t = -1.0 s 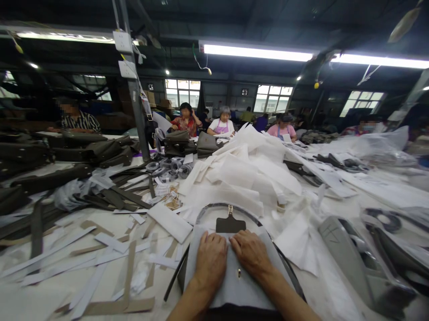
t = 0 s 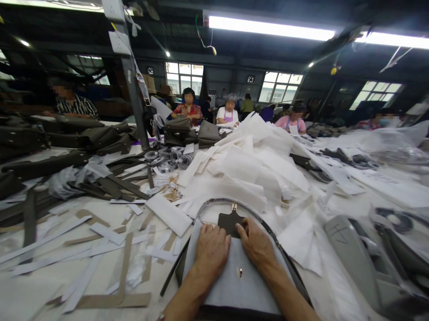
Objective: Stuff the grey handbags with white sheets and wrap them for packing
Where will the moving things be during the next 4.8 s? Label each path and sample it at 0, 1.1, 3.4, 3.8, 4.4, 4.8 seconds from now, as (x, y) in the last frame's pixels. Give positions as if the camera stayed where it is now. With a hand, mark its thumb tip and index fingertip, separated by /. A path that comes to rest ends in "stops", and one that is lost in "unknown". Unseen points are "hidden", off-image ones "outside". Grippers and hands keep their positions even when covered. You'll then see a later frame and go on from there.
grey handbag with sheet covering: (233, 267) (236, 275) (235, 259) (234, 261) (232, 264) (231, 267)
white rectangular foam pad: (169, 214) (169, 214) (169, 214) (169, 214) (161, 210) (222, 257)
left hand: (228, 235)/(225, 238) (234, 263)/(248, 272) unknown
right hand: (240, 225)/(242, 225) (238, 229)/(241, 247) (244, 266)/(242, 266) (220, 214)/(221, 219) (181, 222)/(172, 210) (241, 282)/(231, 252)

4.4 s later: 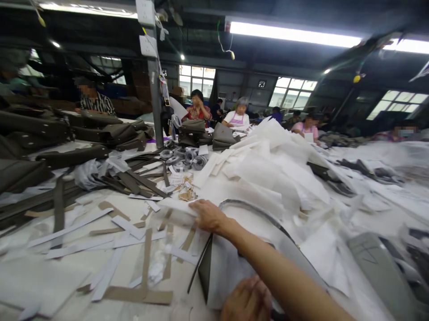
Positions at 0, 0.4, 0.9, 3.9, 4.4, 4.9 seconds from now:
grey handbag with sheet covering: (255, 273) (254, 275) (262, 279) (261, 276) (262, 277) (258, 275)
white rectangular foam pad: (181, 209) (247, 263) (260, 280) (266, 280) (270, 280) (262, 275)
right hand: (199, 222)/(191, 210) (268, 293)/(254, 260) (286, 305)/(267, 281) outside outside outside

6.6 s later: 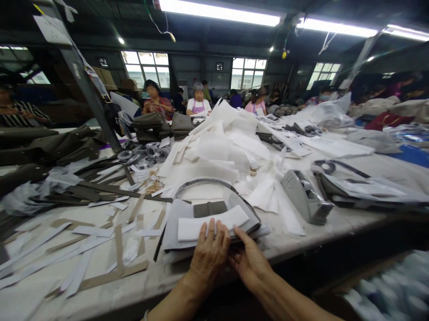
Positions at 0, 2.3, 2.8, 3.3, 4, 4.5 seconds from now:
white foam roll: (241, 236) (255, 241) stops
translucent white paper strip: (290, 218) (290, 218) (294, 222) (295, 226) (275, 247) (223, 291)
right hand: (232, 226)/(231, 228) (286, 213)/(283, 214) (294, 210)/(288, 212) (293, 216)/(287, 218) (284, 253)/(268, 240) (226, 301)/(233, 306)

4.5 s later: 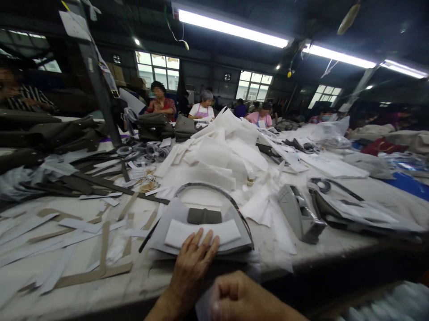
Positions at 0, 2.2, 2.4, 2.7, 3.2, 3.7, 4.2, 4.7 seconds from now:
grey handbag with sheet covering: (202, 232) (189, 223) (193, 218) (195, 223) (198, 227) stops
white rectangular foam pad: (203, 235) (179, 220) (184, 216) (195, 223) (198, 229) stops
white foam roll: (241, 257) (227, 240) (226, 225) (236, 235) hidden hidden hidden hidden
translucent white paper strip: (206, 303) (196, 237) (203, 226) (224, 256) (229, 278) (229, 278) (229, 278) (230, 274)
left hand: (206, 254)/(218, 239) (175, 238)/(192, 222) (182, 233)/(196, 216) (197, 238)/(213, 225) (206, 250)/(220, 238) (217, 253)/(223, 241) (214, 253)/(222, 245) (217, 248)/(224, 241)
right hand: (208, 315)/outside (225, 214)/(228, 222) (217, 240)/(217, 242) (221, 257)/(223, 269) (237, 253)/(237, 257) (228, 249)/(219, 235) (242, 276)/(239, 274) (237, 276)/(227, 276)

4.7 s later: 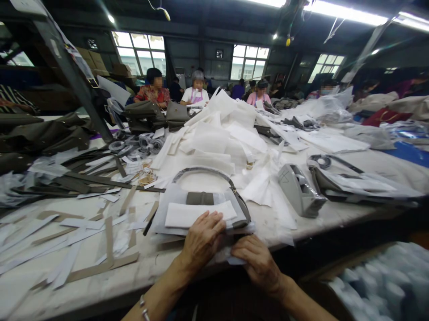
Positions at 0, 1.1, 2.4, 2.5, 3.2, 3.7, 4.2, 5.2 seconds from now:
translucent white paper strip: (235, 256) (225, 210) (225, 212) (225, 212) (227, 214) (227, 214) (226, 215) (226, 226)
piece of clear tape: hidden hidden hidden hidden hidden (309, 191) (317, 221) (222, 218)
left hand: (221, 232)/(227, 225) (216, 233)/(227, 219) (224, 237)/(232, 229) (224, 238)/(231, 228) (227, 239)/(230, 227) (223, 236)/(230, 225) (223, 236)/(229, 225) (227, 241)/(229, 225)
right hand: (242, 255)/(232, 256) (234, 225)/(226, 230) (228, 220)/(230, 221) (229, 219)/(230, 221) (323, 188)/(326, 186) (314, 187)/(315, 192) (317, 216)/(321, 222) (231, 235)/(228, 225)

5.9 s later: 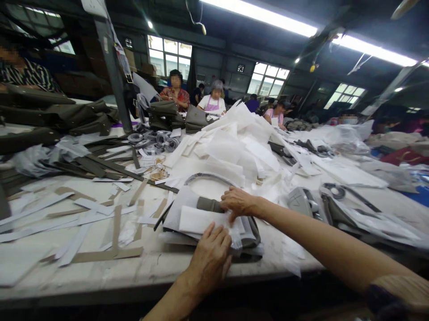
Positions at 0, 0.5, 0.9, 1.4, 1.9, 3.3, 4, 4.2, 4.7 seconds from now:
grey handbag with sheet covering: (210, 223) (209, 222) (211, 223) (222, 230) (227, 233) (227, 235) (226, 232) (224, 235) (226, 236)
white rectangular foam pad: (209, 223) (210, 224) (211, 220) (222, 231) (224, 234) (223, 237) (226, 233) stops
translucent white paper strip: (235, 234) (235, 232) (235, 223) (246, 224) (252, 238) stops
left hand: (228, 255)/(234, 240) (231, 257)/(233, 238) (204, 241)/(213, 228) (200, 249)/(206, 232) (196, 241)/(203, 238) (187, 256)/(203, 242) (205, 213)/(198, 213) (203, 211)/(195, 214) (195, 254)/(207, 238)
right hand: (230, 221)/(229, 210) (229, 216)/(230, 212) (214, 241)/(212, 220) (218, 254)/(217, 224) (204, 259)/(206, 228) (207, 252)/(204, 236) stops

